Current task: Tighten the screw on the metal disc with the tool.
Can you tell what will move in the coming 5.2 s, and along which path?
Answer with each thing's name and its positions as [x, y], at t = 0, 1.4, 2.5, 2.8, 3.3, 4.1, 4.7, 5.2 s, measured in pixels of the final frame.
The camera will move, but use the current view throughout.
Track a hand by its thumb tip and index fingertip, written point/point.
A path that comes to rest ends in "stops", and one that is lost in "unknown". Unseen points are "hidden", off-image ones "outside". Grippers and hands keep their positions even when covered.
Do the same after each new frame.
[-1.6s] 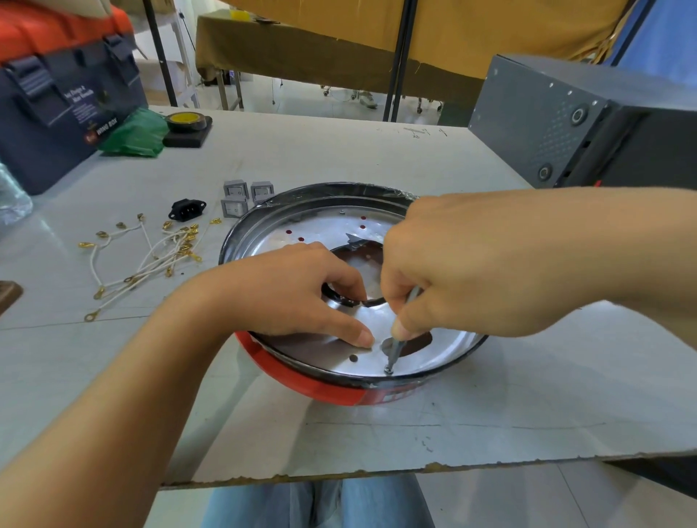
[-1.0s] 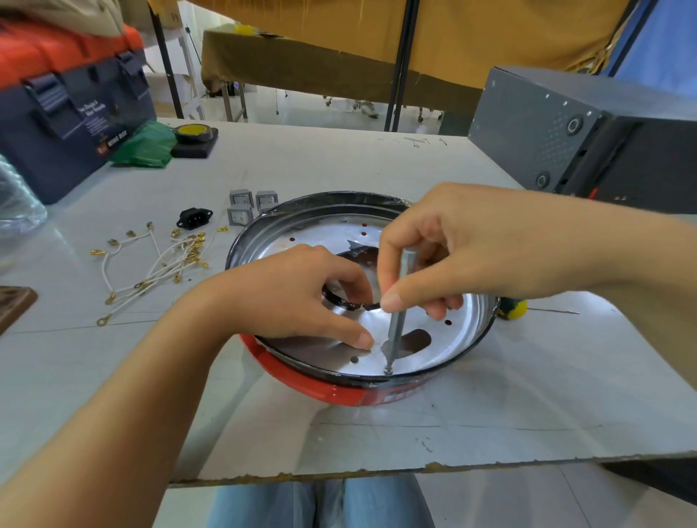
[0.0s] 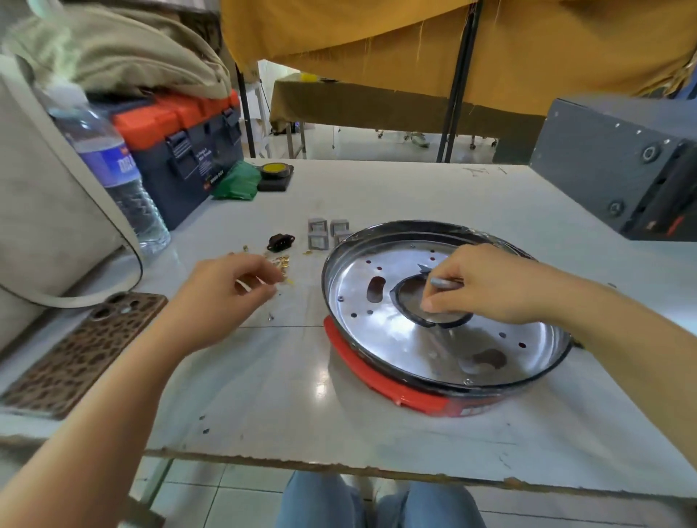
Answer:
metal disc with red plastic ring: [444, 316] [418, 309] [425, 307] [424, 305] [413, 310] [395, 309] stops
slim silver screwdriver: [444, 285] [407, 266] [484, 230] [489, 235] [487, 274] [453, 326] [448, 333] [449, 333]
small screw: [270, 317] hidden [449, 257] [455, 263] [464, 320] hidden hidden hidden
left hand: [274, 284]/[286, 279] [381, 260]/[381, 263] [481, 334]/[441, 306] [523, 371]/[464, 337] [409, 397]/[449, 328] [432, 406]/[438, 324] [436, 402]/[436, 330] [431, 404]/[438, 332]
right hand: [420, 304]/[457, 307] [389, 287]/[396, 302] [445, 259]/[444, 258] [451, 262]/[452, 262] [456, 319]/[462, 317] [441, 372]/[440, 373] [438, 380]/[442, 376] [438, 377]/[442, 377]

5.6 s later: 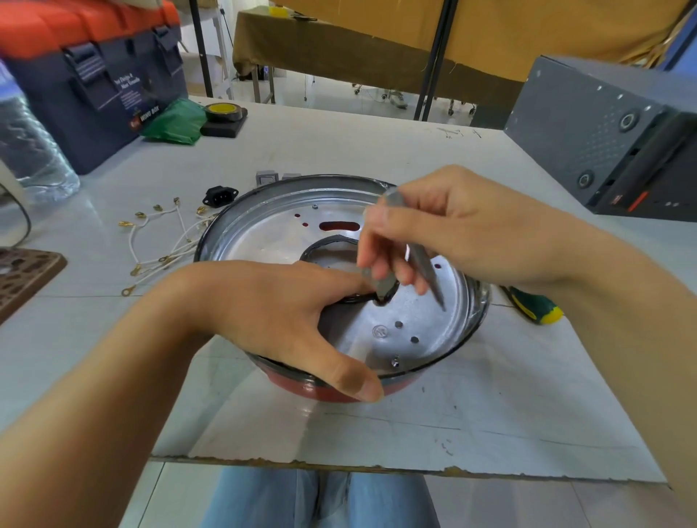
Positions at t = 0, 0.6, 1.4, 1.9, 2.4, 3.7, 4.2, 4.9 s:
slim silver screwdriver: [417, 250] [428, 271] [413, 295] [421, 299] [411, 314] [414, 312] [413, 305] [412, 306]
left hand: [370, 395]/[395, 298] [371, 390]/[400, 294] [373, 389]/[400, 297] [388, 391]/[400, 314] [385, 393]/[399, 323] [388, 393]/[398, 324] [387, 395]/[413, 314] [389, 392]/[402, 312]
right hand: [360, 215]/[365, 269] [411, 205]/[410, 277] [380, 257]/[392, 303] [404, 301]/[402, 304] [363, 304]/[415, 305] [364, 297]/[439, 304] [387, 314]/[399, 317] [390, 326]/[405, 323]

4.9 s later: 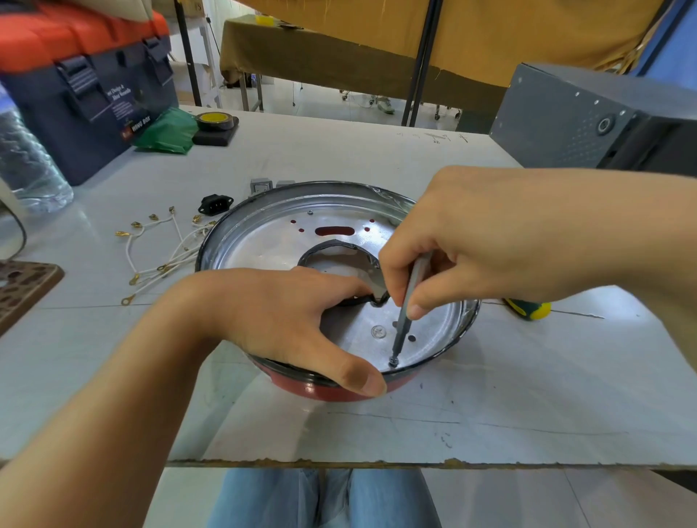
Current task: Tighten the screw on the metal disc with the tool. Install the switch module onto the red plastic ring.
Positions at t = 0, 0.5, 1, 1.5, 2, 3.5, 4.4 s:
metal disc with red plastic ring: [337, 286] [337, 286] [336, 287] [335, 286] [335, 286] [343, 290] [348, 186]
slim silver screwdriver: [408, 305] [409, 316] [407, 311] [409, 312] [400, 326] [510, 227] [599, 230]
left hand: [389, 387]/[399, 312] [389, 385]/[398, 318] [391, 384]/[406, 311] [391, 386]/[406, 314] [388, 385]/[399, 324] [395, 399]/[388, 327] [209, 12]/[266, 59]
right hand: [388, 325]/[403, 321] [370, 321]/[421, 315] [382, 320]/[381, 311] [382, 316]/[377, 314] [369, 319]/[381, 321] [498, 221]/[481, 230] [503, 218]/[494, 193]

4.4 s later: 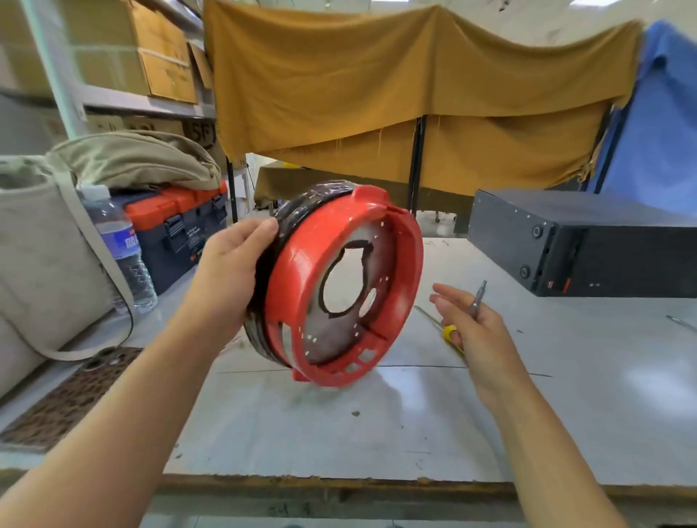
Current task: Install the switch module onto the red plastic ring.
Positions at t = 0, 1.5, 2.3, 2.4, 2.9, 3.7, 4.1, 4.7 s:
metal disc with red plastic ring: [335, 285] [351, 340] [348, 336] [347, 336] [348, 335] [358, 341] [359, 341] [357, 329]
slim silver screwdriver: [477, 302] hidden [431, 322] [431, 322] [438, 341] stops
gray square switch module: hidden [284, 298] [284, 298] [284, 298] [284, 298] [284, 298] [278, 305] [305, 268]
left hand: [273, 219]/[296, 235] [285, 305]/[293, 309] [287, 312]/[285, 301] [286, 312]/[284, 301] [287, 309]/[291, 292] [275, 299]/[290, 284] [282, 302]/[279, 297] [309, 275]/[311, 261]
right hand: [436, 299]/[429, 284] [422, 299]/[413, 313] [453, 335]/[446, 332] [452, 332]/[448, 332] [427, 295]/[424, 295] [410, 297]/[391, 280] [409, 297]/[391, 281] [405, 285]/[395, 282]

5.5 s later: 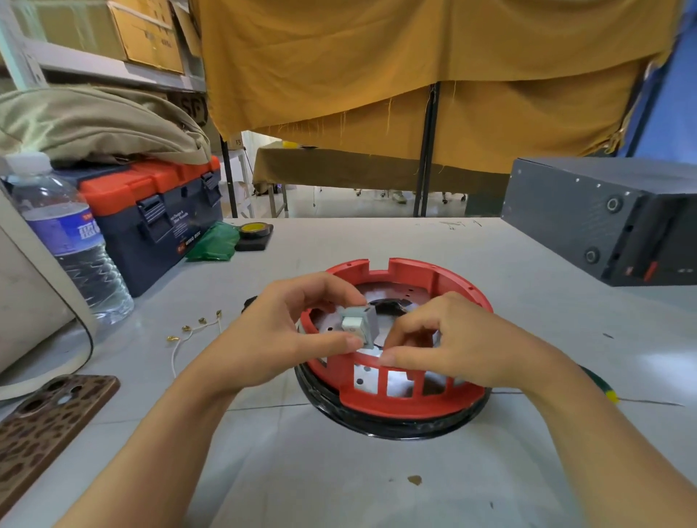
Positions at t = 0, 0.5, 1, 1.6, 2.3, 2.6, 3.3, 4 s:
metal disc with red plastic ring: [394, 346] [399, 349] [403, 323] stops
gray square switch module: [358, 324] [361, 331] [379, 352] [375, 362] [378, 356] [377, 356] [384, 358] [387, 358]
left hand: [363, 340]/[368, 305] [367, 345]/[369, 312] [384, 366]/[390, 328] [382, 376]/[382, 345] [386, 370]/[375, 346] [384, 370]/[373, 347] [382, 342]/[391, 324] [382, 336]/[393, 326]
right hand: [376, 353]/[378, 361] [381, 381]/[392, 379] [389, 336]/[382, 338] [395, 350]/[384, 332] [387, 358]/[383, 337] [383, 361]/[384, 340] [392, 347]/[390, 341] [398, 342]/[396, 344]

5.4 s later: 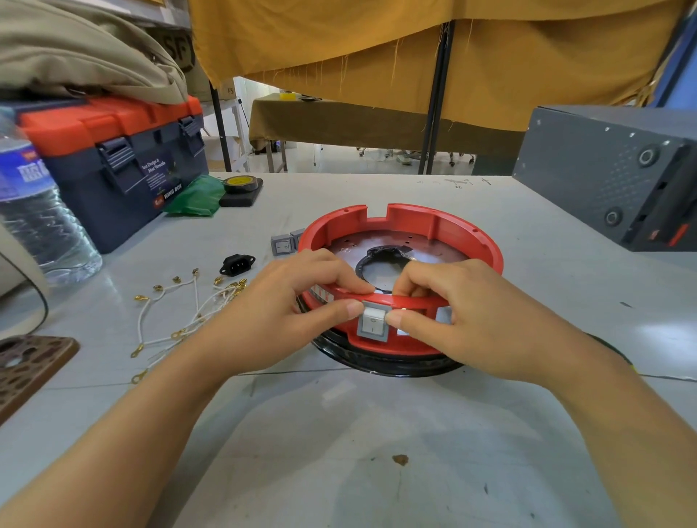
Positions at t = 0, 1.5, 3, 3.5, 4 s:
metal disc with red plastic ring: [399, 288] [409, 277] [405, 269] stops
gray square switch module: [374, 322] [384, 294] stops
gray square switch module: [283, 245] [283, 242] [341, 224] [408, 308] [408, 308]
left hand: [368, 301]/[378, 291] [281, 257]/[290, 233] [344, 231]/[347, 208] [410, 323]/[408, 293] [406, 325]/[402, 298]
right hand: [386, 312]/[390, 306] [419, 298]/[418, 296] [416, 286]/[413, 283] [429, 279]/[404, 277] [423, 292]/[405, 279]

